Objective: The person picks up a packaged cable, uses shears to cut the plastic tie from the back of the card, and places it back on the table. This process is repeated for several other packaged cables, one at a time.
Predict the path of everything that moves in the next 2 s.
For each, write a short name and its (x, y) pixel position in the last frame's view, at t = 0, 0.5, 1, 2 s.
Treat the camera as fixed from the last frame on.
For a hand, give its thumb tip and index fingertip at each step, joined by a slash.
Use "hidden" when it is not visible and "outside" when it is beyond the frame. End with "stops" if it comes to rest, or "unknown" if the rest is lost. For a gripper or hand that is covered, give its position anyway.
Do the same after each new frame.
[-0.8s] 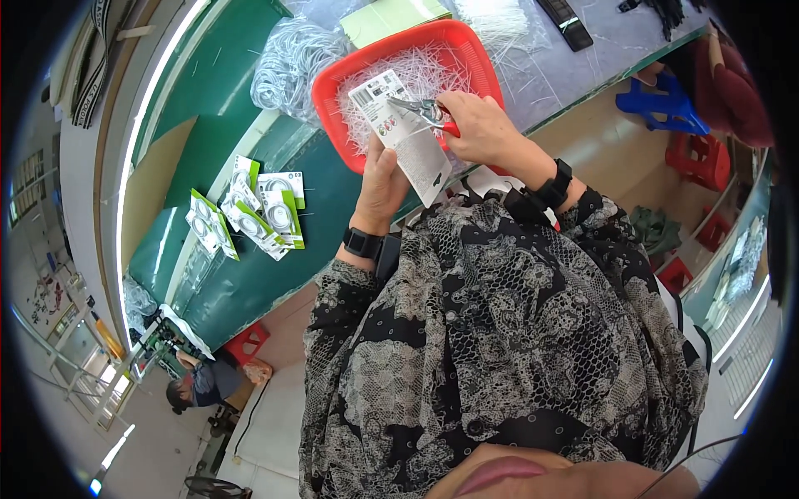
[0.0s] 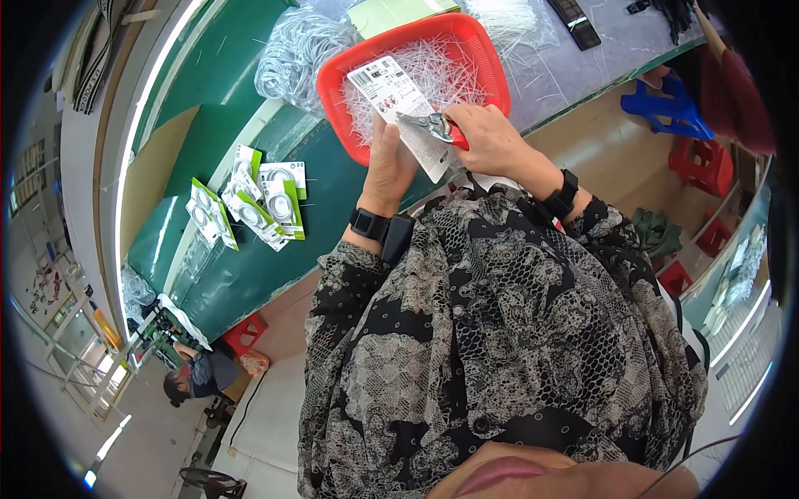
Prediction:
red-handled shears: (439, 127) (466, 125) (443, 100) (409, 76)
left hand: (389, 122)/(402, 93) (404, 117)/(403, 98) (412, 121)/(398, 95) (415, 134)/(398, 100)
right hand: (456, 140)/(449, 117) (467, 137)/(458, 120) (465, 113)/(464, 94) (414, 95)/(417, 74)

